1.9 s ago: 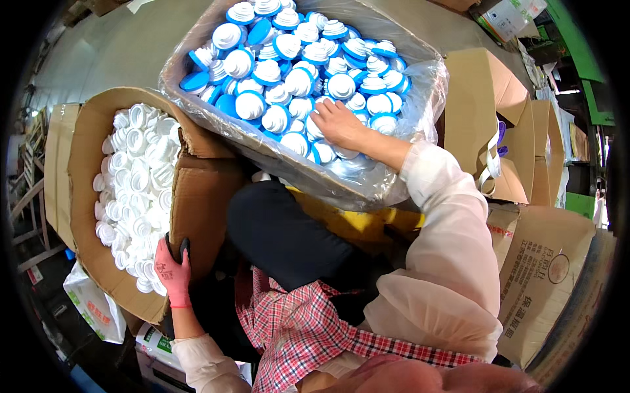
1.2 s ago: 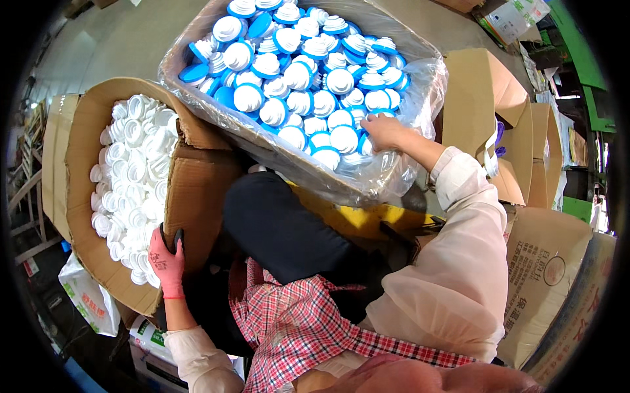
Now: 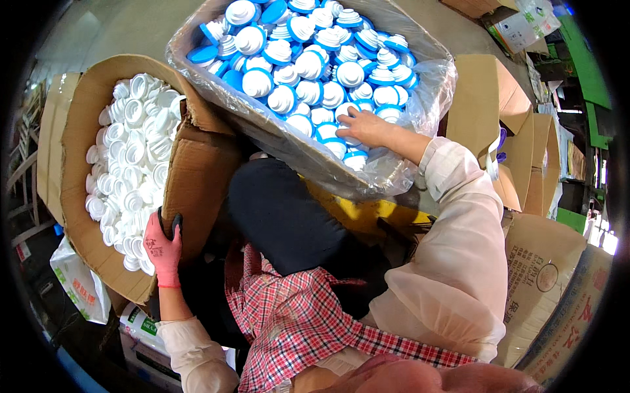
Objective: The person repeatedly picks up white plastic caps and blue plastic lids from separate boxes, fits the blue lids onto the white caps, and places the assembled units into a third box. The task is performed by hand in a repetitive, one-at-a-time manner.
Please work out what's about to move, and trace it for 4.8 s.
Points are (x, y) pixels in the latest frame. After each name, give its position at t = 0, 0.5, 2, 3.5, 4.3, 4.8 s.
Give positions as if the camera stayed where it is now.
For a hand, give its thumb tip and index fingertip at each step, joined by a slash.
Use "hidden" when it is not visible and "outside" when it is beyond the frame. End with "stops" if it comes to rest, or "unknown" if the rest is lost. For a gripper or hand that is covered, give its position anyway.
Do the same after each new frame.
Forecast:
brown cloth: (183, 106) (183, 106) (183, 106) (183, 106) (207, 131) (150, 231)
blue plastic lid: hidden hidden hidden (193, 287) (99, 242) (112, 214)
left hand: (174, 227)/(158, 212) (175, 227)/(160, 212) (178, 324)/(174, 324) (200, 284)/(184, 286) (83, 259)/(89, 229) (103, 215)/(110, 213)
right hand: (356, 135)/(341, 131) (388, 146)/(385, 137) (169, 232)/(165, 227) (179, 259)/(170, 255) (209, 135)/(207, 129) (130, 239)/(121, 243)

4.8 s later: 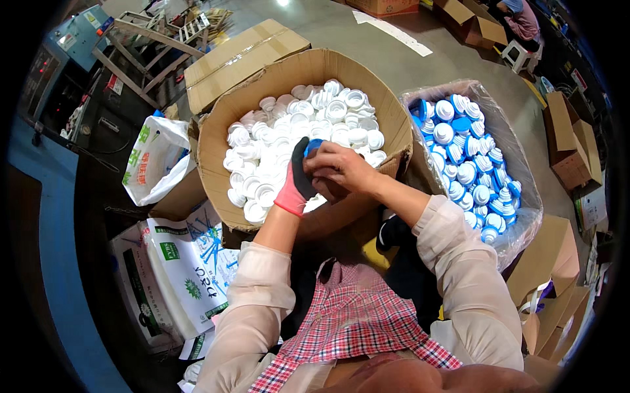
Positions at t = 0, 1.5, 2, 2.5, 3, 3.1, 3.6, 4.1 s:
blue plastic lid: (313, 148) (232, 148) (270, 148) (296, 149) (290, 153) (289, 153) (303, 143) (310, 147)
white plastic cap: hidden (293, 161) (322, 140) (307, 152) (301, 154) (300, 154) (308, 151) (314, 155)
left hand: (300, 142)/(318, 146) (239, 159)/(231, 131) (284, 158)/(272, 131) (320, 164)/(302, 133) (312, 165)/(295, 133) (311, 165)/(295, 134) (306, 159)/(298, 143) (308, 163)/(302, 150)
right hand: (319, 174)/(310, 169) (300, 172)/(299, 159) (328, 161)/(326, 116) (324, 167)/(302, 141) (321, 169)/(295, 146) (320, 169)/(295, 146) (314, 168)/(315, 126) (315, 164)/(316, 136)

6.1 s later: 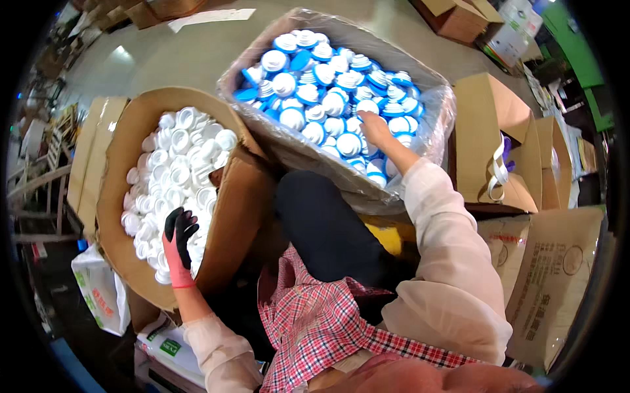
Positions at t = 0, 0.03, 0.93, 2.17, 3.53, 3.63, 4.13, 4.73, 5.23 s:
brown cloth: (217, 177) (217, 177) (217, 177) (217, 177) (149, 224) (154, 224) (193, 219) (210, 215) (210, 215)
blue plastic lid: hidden hidden hidden (144, 262) (148, 225) (151, 232) (153, 220) (114, 259) (123, 258)
white plastic cap: hidden hidden hidden hidden hidden hidden hidden (181, 240) (135, 246)
left hand: (178, 218)/(181, 210) (177, 220)/(180, 211) (157, 355)/(151, 358) (136, 285)/(139, 277) (142, 222)/(147, 207) (146, 226)/(153, 208) (144, 227)/(148, 212) (103, 278)/(101, 248) (107, 269)/(105, 241)
right hand: (361, 126)/(356, 114) (358, 125)/(354, 114) (215, 271)/(199, 262) (148, 248)/(145, 244) (163, 237)/(151, 232) (172, 242)/(159, 243) (178, 206)/(171, 200) (187, 246)/(181, 235) (141, 247)/(134, 230)

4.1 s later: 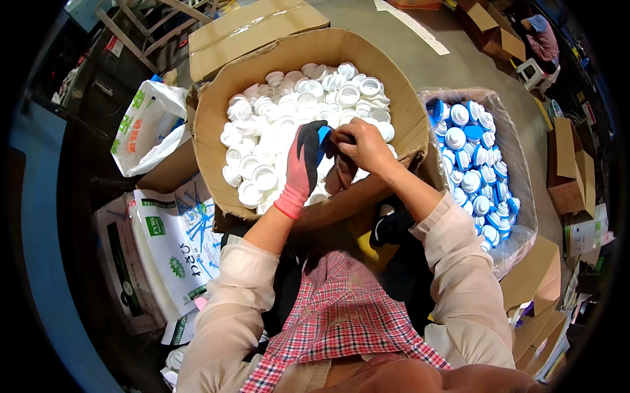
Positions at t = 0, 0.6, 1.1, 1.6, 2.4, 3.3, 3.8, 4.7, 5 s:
brown cloth: (341, 167) (357, 166) stops
blue plastic lid: (324, 136) (229, 121) (254, 132) (277, 131) (303, 143) (285, 139) (286, 138) (320, 129) (367, 139)
white plastic cap: hidden (278, 165) (287, 137) (334, 155) (332, 177) (299, 143) (297, 145) (319, 139) (369, 149)
left hand: (312, 133)/(321, 125) (193, 123)/(226, 100) (216, 121)/(255, 101) (239, 118)/(279, 103) (283, 135)/(302, 124) (303, 151)/(290, 119) (304, 153)/(299, 118) (293, 135)/(305, 127) (301, 144)/(311, 129)
right hand: (340, 146)/(337, 136) (279, 174)/(282, 161) (299, 144)/(305, 125) (343, 174)/(325, 135) (353, 189)/(322, 160) (306, 167)/(301, 125) (308, 166)/(304, 124) (337, 136)/(332, 112) (369, 169)/(380, 127)

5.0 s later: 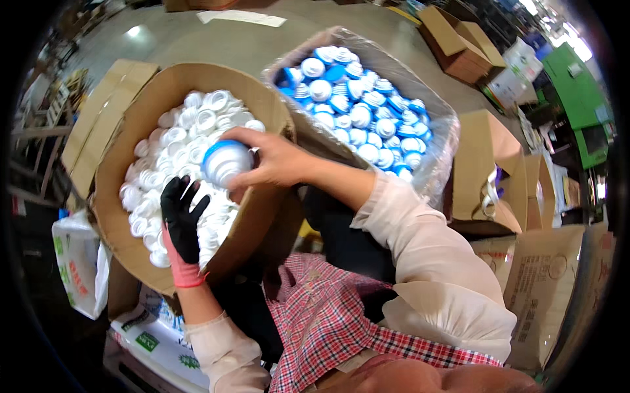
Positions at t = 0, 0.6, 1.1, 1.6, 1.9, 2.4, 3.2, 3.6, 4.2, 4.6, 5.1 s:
white plastic cap: (228, 165) (395, 146) hidden hidden hidden hidden hidden hidden hidden hidden hidden
left hand: (174, 201)/(179, 179) (223, 188)/(227, 187) (225, 197)/(220, 189) (205, 200)/(202, 193) (209, 198)/(209, 194) (204, 205)/(200, 203) (205, 204)/(202, 202) (215, 196)/(210, 199) (199, 186)/(206, 187) stops
right hand: (239, 183)/(227, 139) (394, 139)/(402, 140) (332, 131)/(330, 123) (226, 233)/(226, 225) (221, 221)/(219, 214) (220, 221)/(218, 216) (222, 225)/(220, 220) (226, 216)/(224, 211) (215, 203)/(215, 201) (216, 205)/(216, 204) (212, 204)/(211, 201)

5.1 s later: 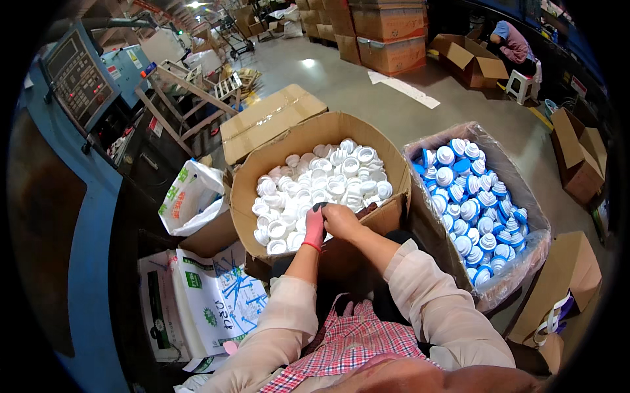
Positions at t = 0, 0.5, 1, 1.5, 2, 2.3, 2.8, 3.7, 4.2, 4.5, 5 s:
brown cloth: (366, 210) (366, 210) (366, 210) (366, 210) (366, 210) (366, 210) (366, 210) (366, 210) (355, 221) (323, 200) (334, 191)
blue plastic lid: hidden hidden hidden hidden (261, 286) (261, 286) (276, 290) (225, 243) (283, 206) (308, 191) (312, 188)
blue plastic lid: hidden hidden hidden hidden (262, 255) (262, 255) (262, 255) (228, 236) (283, 219) stops
left hand: (320, 204)/(328, 208) (322, 206)/(328, 209) (328, 206)/(331, 210) (338, 205)/(335, 207) (258, 230)/(253, 221) (243, 285)/(240, 287) (277, 291)/(265, 286) (227, 248)/(222, 245) (281, 204)/(284, 196) (303, 192)/(309, 179) (296, 183)/(324, 179)
right hand: (326, 220)/(326, 218) (326, 222)/(327, 218) (330, 223)/(331, 220) (340, 224)/(339, 219) (330, 251)/(329, 242) (339, 249)/(333, 243) (338, 255)/(332, 246) (333, 251)/(332, 240) (355, 208)/(356, 203) (326, 205)/(325, 197) (312, 209)/(310, 204)

